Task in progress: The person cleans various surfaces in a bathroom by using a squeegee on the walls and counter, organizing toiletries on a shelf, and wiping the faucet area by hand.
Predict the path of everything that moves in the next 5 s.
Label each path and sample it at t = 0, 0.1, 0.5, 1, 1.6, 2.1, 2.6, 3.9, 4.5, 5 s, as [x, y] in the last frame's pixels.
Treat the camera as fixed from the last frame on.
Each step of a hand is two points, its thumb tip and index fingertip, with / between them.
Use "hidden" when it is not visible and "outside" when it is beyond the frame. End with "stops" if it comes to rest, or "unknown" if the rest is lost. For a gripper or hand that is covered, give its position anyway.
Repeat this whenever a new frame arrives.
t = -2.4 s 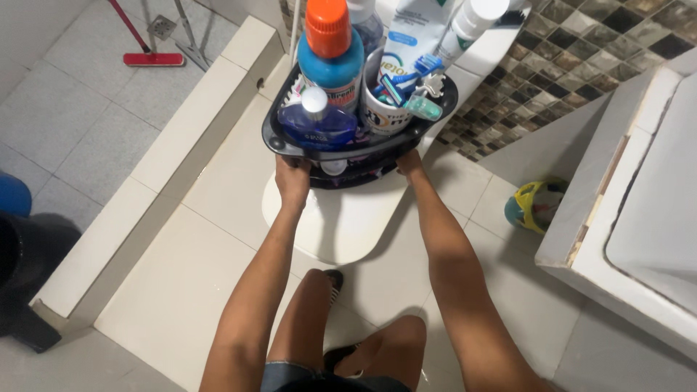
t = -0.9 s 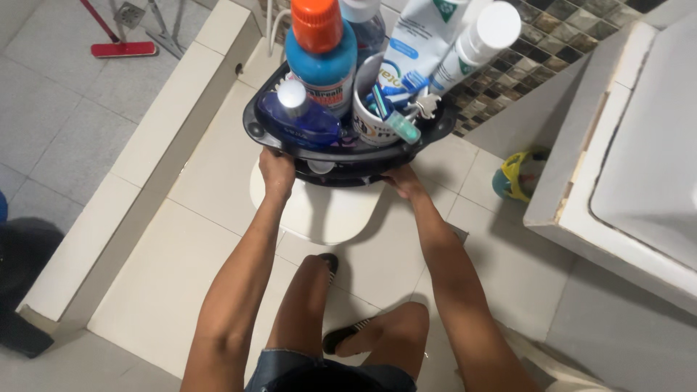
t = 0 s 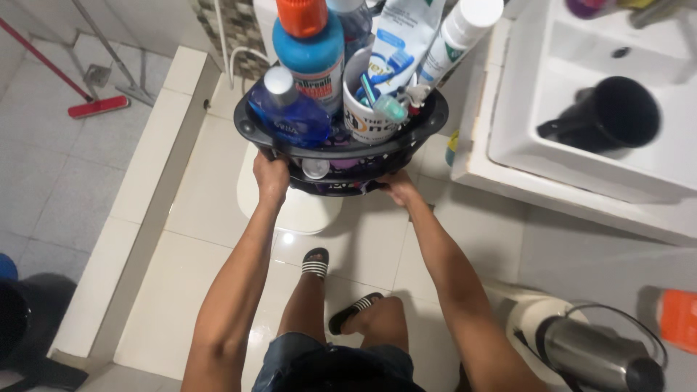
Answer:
black tiered toiletry rack: [340, 136] [344, 136] [397, 105] [518, 135] [690, 197] outside outside outside outside outside
left hand: [282, 159]/[281, 147] [282, 155]/[283, 145] [317, 110]/[315, 83] [431, 69]/[438, 72] [686, 82]/[658, 98] unknown
right hand: [377, 178]/[377, 169] [383, 178]/[382, 170] [434, 172]/[432, 170] [531, 192]/[528, 189] [696, 258]/[690, 253] outside outside outside outside outside

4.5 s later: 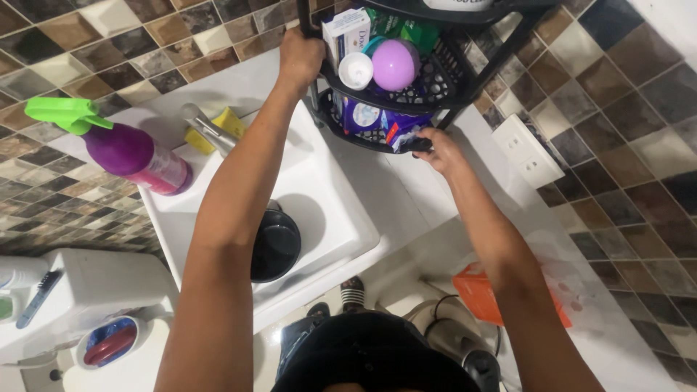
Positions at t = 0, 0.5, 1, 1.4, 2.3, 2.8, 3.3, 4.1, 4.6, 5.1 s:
black tiered toiletry rack: [401, 68] [407, 65] [394, 62] [390, 58] [384, 70] [381, 69] [385, 69] [383, 68] [383, 57] [383, 55]
lilac-capped bottle: [395, 65] [395, 65] [395, 65] [395, 65] [395, 65] [395, 65] [395, 65] [395, 65] [368, 66] [389, 70]
left hand: [316, 45]/[322, 37] [325, 44]/[327, 40] [319, 59]/[322, 50] [319, 67]/[323, 58] [319, 73]/[320, 61] [323, 83]/[316, 85] [323, 92]/[324, 83] [338, 97]/[327, 87] [361, 95]/[333, 77] [369, 96]/[349, 78]
right hand: [421, 132]/[421, 129] [425, 132]/[427, 127] [408, 135]/[410, 133] [404, 134]/[406, 132] [398, 138]/[402, 135] [407, 146]/[406, 141] [406, 139]/[403, 138] [396, 144]/[396, 141] [368, 90]/[388, 59] [387, 98]/[401, 61]

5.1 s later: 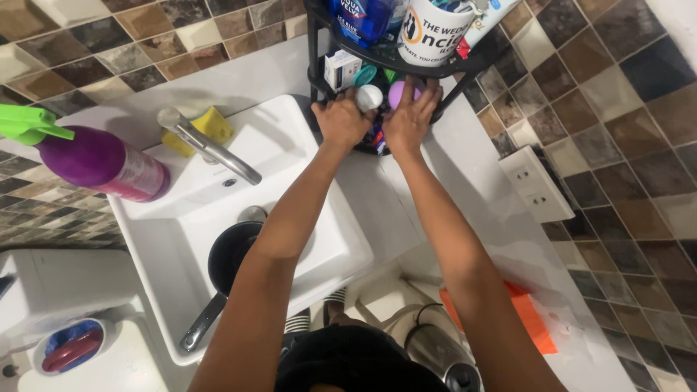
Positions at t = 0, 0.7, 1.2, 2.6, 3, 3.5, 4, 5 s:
lilac-capped bottle: [402, 95] [401, 90] [408, 88] [409, 86] [407, 85] [411, 84] [410, 84] [394, 93]
left hand: [371, 110]/[351, 87] [350, 79]/[351, 81] [354, 77]/[354, 77] [363, 96]/[360, 81] [360, 94]/[356, 74] [374, 82]/[362, 57] [373, 92]/[365, 61] [355, 89]/[353, 77]
right hand: [390, 112]/[409, 75] [367, 112]/[384, 87] [375, 113]/[393, 91] [393, 107]/[392, 80] [393, 104]/[391, 79] [391, 104]/[398, 67] [384, 104]/[393, 68] [381, 108]/[404, 70]

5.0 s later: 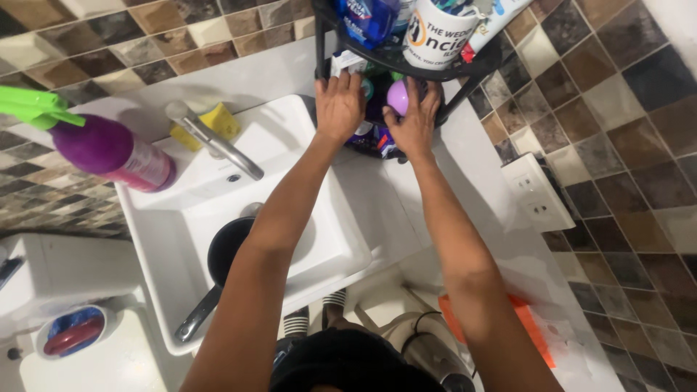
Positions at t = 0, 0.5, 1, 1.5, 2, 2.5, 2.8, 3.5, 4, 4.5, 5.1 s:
left hand: [360, 91]/[358, 79] [347, 157]/[348, 145] [363, 144]/[367, 122] [377, 128]/[386, 97] [252, 201]/[246, 178] [135, 174]/[63, 164] [208, 231]/[205, 198] [227, 317]/[233, 289] [287, 349]/[293, 328] outside/[374, 383] outside
right hand: [386, 111]/[410, 75] [366, 159]/[371, 144] [380, 146]/[382, 140] [377, 161]/[375, 154] [307, 145]/[303, 137] [277, 166]/[274, 156] [318, 217]/[317, 208] [293, 290]/[292, 279] [331, 330]/[329, 319] [398, 391]/[395, 380] outside

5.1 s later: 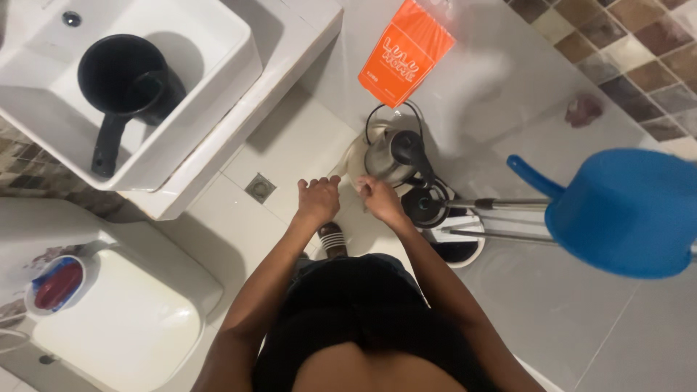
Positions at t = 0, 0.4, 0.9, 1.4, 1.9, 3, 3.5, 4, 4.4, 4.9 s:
left hand: [332, 196]/[335, 184] [306, 233]/[306, 219] [295, 254]/[295, 241] [240, 264]/[237, 254] [201, 320]/[192, 316] outside outside outside outside outside
right hand: [361, 189]/[359, 180] [326, 227]/[324, 217] [314, 252]/[315, 242] [249, 254]/[249, 243] [192, 308]/[187, 300] [21, 315]/[15, 313] outside outside outside outside

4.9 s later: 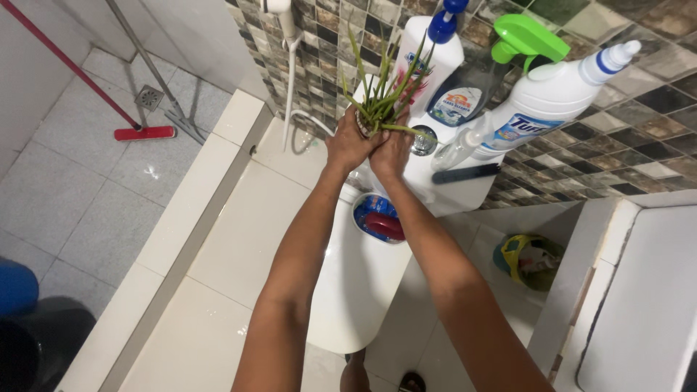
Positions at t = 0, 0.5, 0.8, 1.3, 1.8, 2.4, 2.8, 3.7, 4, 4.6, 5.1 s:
small potted aloe plant: [372, 120] [375, 130] [393, 160] [574, 301] outside outside outside outside outside outside outside
left hand: [387, 137]/[353, 103] [392, 145]/[362, 115] [416, 178]/[383, 140] [606, 337]/[562, 266] outside outside outside outside outside outside outside
right hand: [376, 130]/[408, 105] [371, 140]/[410, 112] [392, 169]/[438, 142] [555, 300]/[663, 297] outside outside outside outside outside outside outside

